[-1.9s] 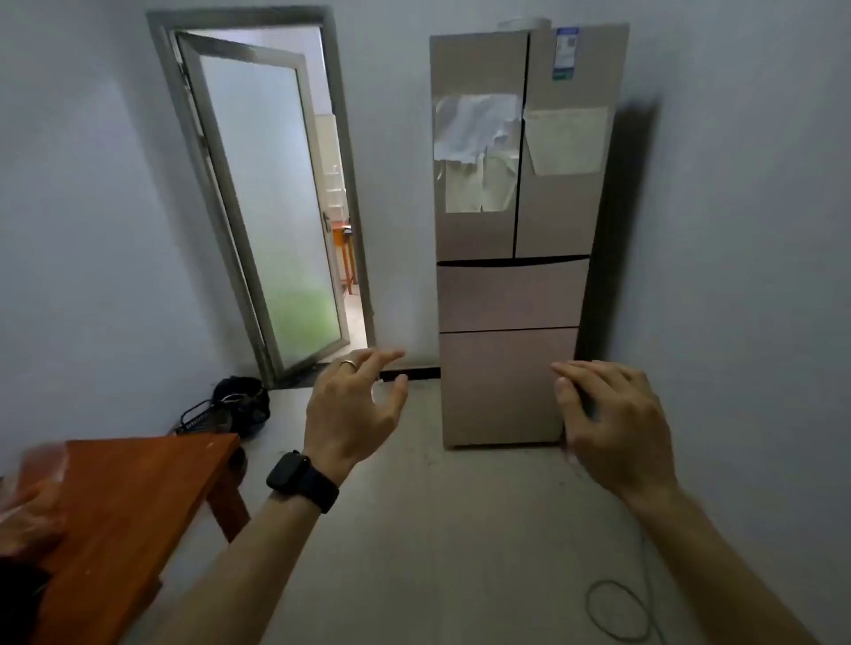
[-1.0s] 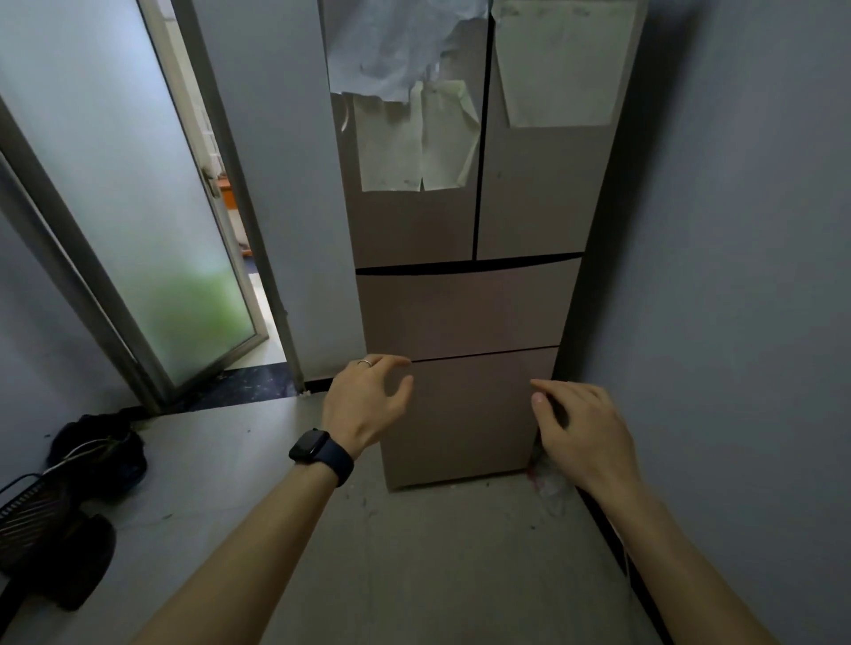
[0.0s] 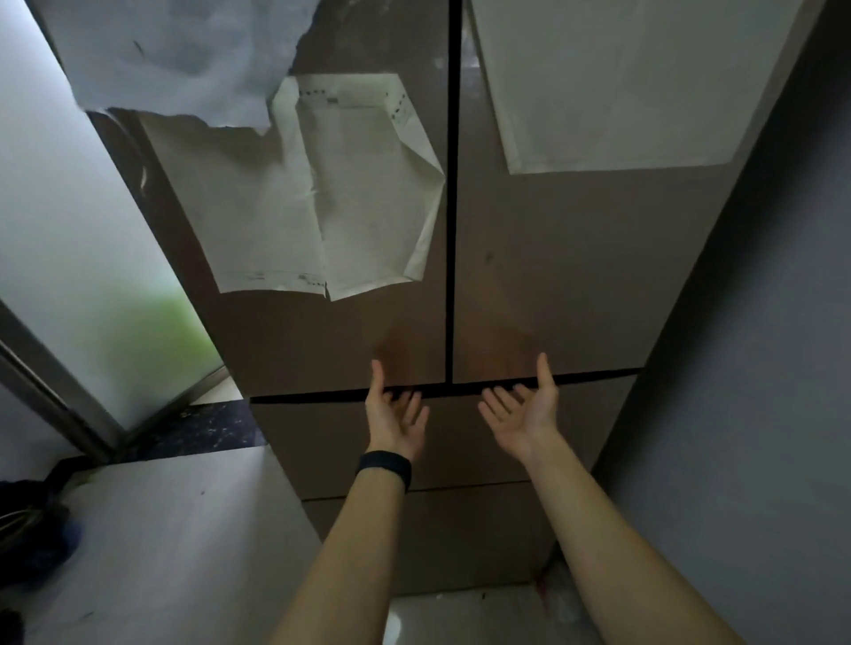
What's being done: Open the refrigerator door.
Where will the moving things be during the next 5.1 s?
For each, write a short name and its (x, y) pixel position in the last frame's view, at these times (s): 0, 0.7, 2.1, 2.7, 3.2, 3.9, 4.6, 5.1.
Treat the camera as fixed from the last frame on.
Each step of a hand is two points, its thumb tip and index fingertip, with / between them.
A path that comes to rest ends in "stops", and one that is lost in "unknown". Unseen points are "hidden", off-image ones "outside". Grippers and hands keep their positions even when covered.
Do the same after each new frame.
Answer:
left upper refrigerator door: (293, 199) (308, 202) (374, 258) (374, 258) (374, 258) (374, 258) (292, 196) (177, 284)
right upper refrigerator door: (598, 186) (601, 192) (700, 243) outside outside (696, 357) stops
left hand: (384, 361)/(398, 387) (413, 349)/(420, 368) (551, 377)/(513, 327) (781, 431)/(741, 387) outside (732, 440)/(732, 387) (377, 394)/(288, 328) (238, 465)/(110, 407)
right hand: (534, 352)/(508, 381) (503, 343)/(492, 364) (627, 467)/(715, 419) (803, 505)/outside outside (848, 488)/outside (426, 365)/(445, 314) (359, 458)/(396, 377)

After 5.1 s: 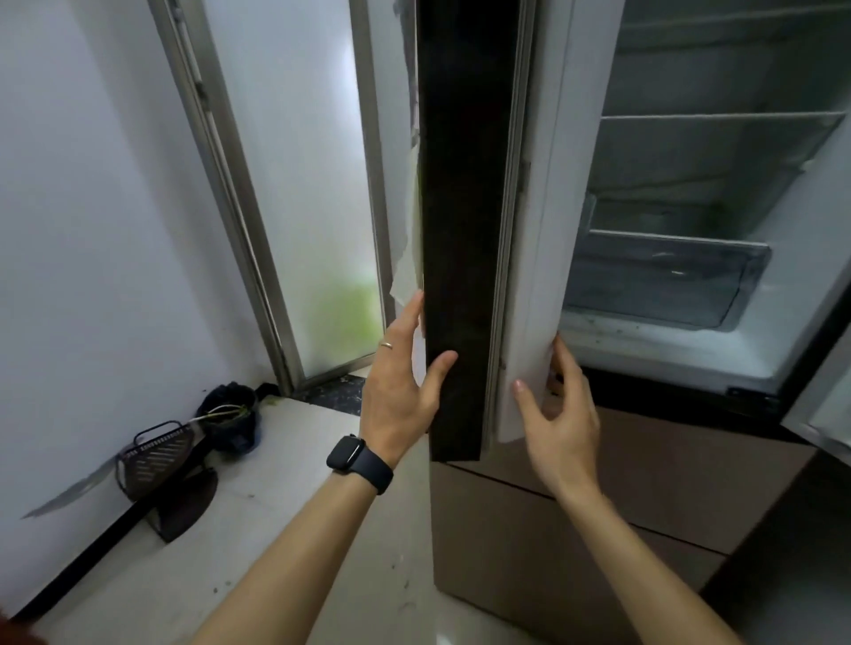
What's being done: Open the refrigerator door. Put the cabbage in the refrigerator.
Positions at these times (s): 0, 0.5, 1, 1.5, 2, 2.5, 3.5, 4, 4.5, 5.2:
left upper refrigerator door: (492, 219) (335, 202) (304, 204) (290, 185) (311, 193) (311, 193) hidden hidden hidden hidden
left hand: (452, 351)/(416, 287) (351, 355)/(307, 299) (314, 348)/(268, 299) (297, 336)/(258, 294) (212, 441)/(212, 395) outside unknown
right hand: (519, 382)/(560, 334) (410, 393)/(424, 351) (373, 387)/(366, 355) (356, 382)/(344, 344) (283, 422)/(285, 387) outside unknown

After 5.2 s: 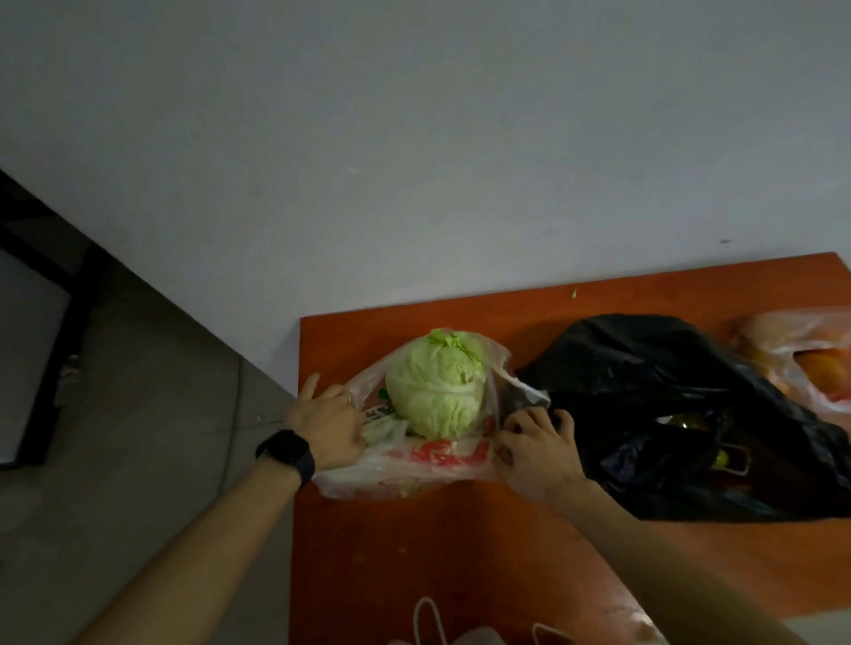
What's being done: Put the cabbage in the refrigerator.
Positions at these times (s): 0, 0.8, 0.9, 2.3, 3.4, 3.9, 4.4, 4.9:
green cabbage: (437, 384) (437, 384) (437, 384) (438, 390) (495, 475) (525, 464) outside hidden
clear plastic vegetable bag with red print: (412, 439) (419, 434) (417, 437) (413, 445) (411, 470) (411, 470) (411, 470) hidden
left hand: (366, 432)/(350, 438) (406, 324)/(402, 322) (404, 317)/(400, 323) (390, 380)/(385, 370) (475, 403)/(466, 421) (558, 405)/(513, 398) outside unknown
right hand: (494, 455)/(499, 450) (482, 328)/(485, 322) (484, 322)/(481, 332) (398, 354)/(438, 324) (512, 468)/(540, 435) (571, 447)/(591, 433) outside unknown

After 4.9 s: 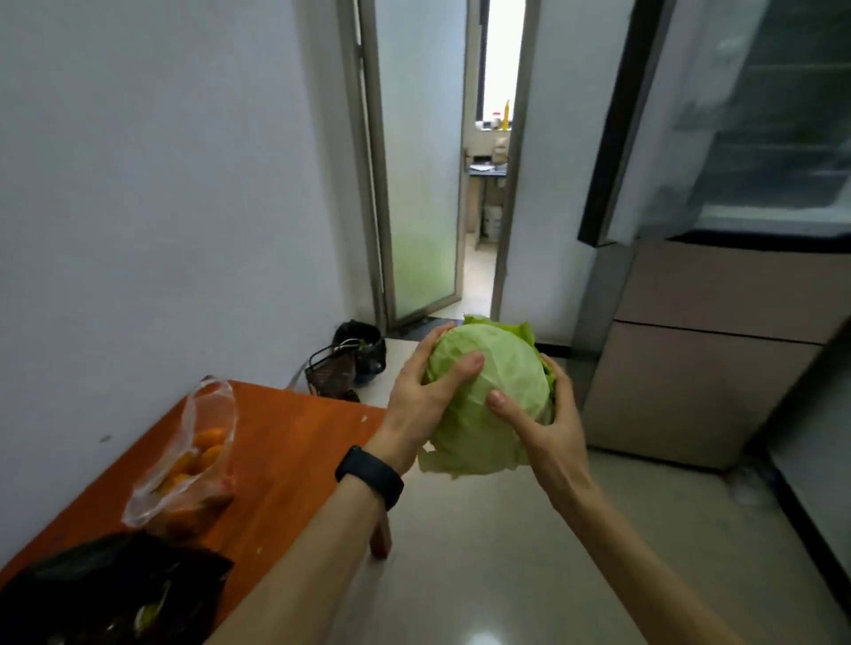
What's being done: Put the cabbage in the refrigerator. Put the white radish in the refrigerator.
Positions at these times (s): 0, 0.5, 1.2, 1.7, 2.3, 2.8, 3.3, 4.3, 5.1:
green cabbage: (485, 395) (718, 222) outside outside (785, 99) (751, 101) (751, 101) (761, 96) hidden
left hand: (483, 356)/(460, 323) (711, 209)/(695, 185) outside outside (783, 82)/(763, 79) (751, 86)/(731, 82) (755, 107)/(722, 94) (748, 155)/(741, 143) (689, 280)/(669, 267)
right hand: (494, 397)/(530, 350) (718, 240)/(759, 218) outside outside (785, 97)/(789, 95) (751, 95)/(746, 104) (737, 126)/(747, 111) (798, 142)/(790, 135) (725, 253)/(701, 249)

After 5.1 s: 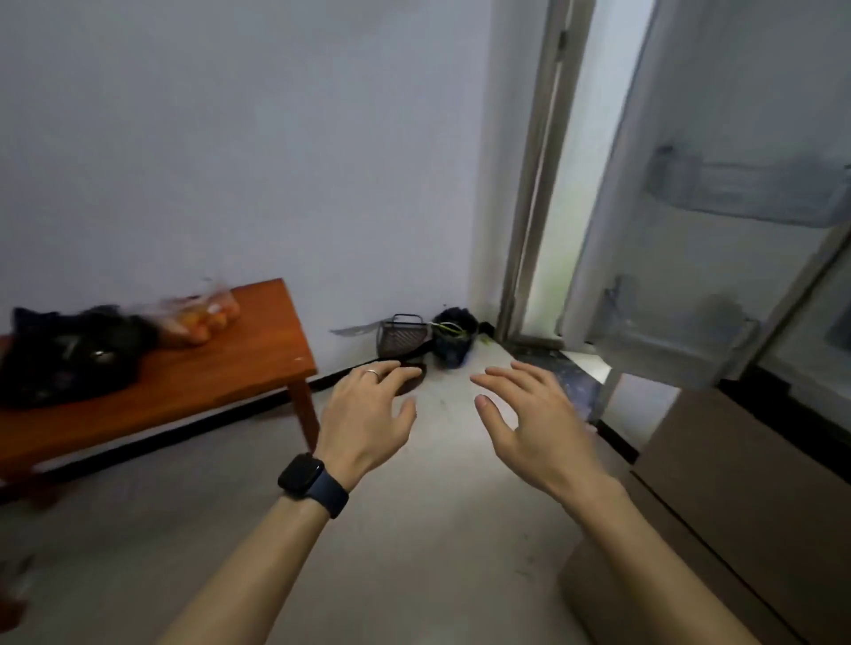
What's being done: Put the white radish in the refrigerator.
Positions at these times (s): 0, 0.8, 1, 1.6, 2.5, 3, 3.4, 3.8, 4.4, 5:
left hand: (411, 398)/(414, 367) outside outside outside outside outside outside outside outside outside
right hand: (482, 397)/(474, 375) outside outside outside outside outside outside outside outside outside

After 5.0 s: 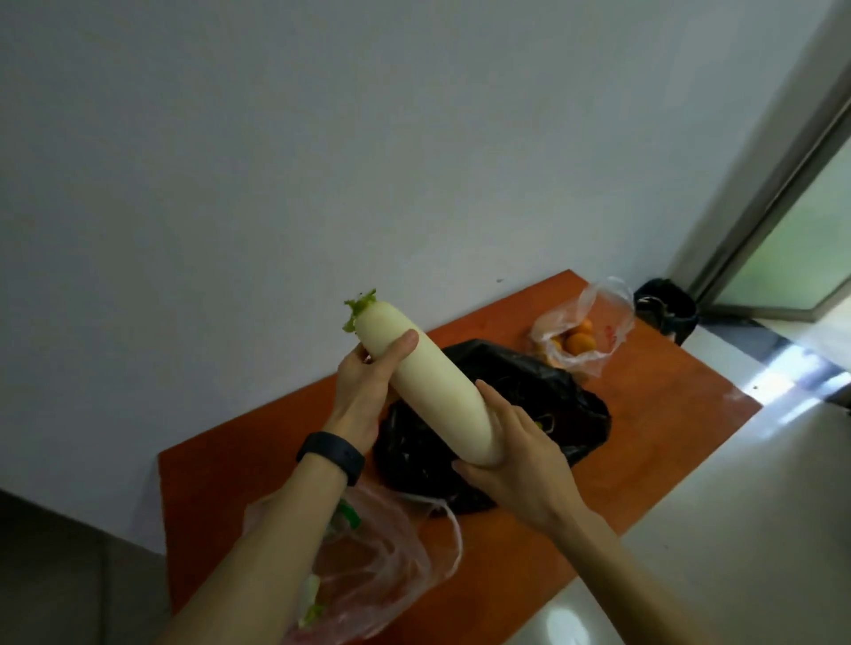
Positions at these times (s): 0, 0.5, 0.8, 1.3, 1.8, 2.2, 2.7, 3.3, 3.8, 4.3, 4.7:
white radish: (428, 380) (808, 382) outside outside hidden hidden hidden hidden hidden hidden hidden
left hand: (415, 337)/(396, 334) outside/(742, 316) outside outside unknown
right hand: (455, 466)/(485, 377) (834, 499)/outside outside unknown

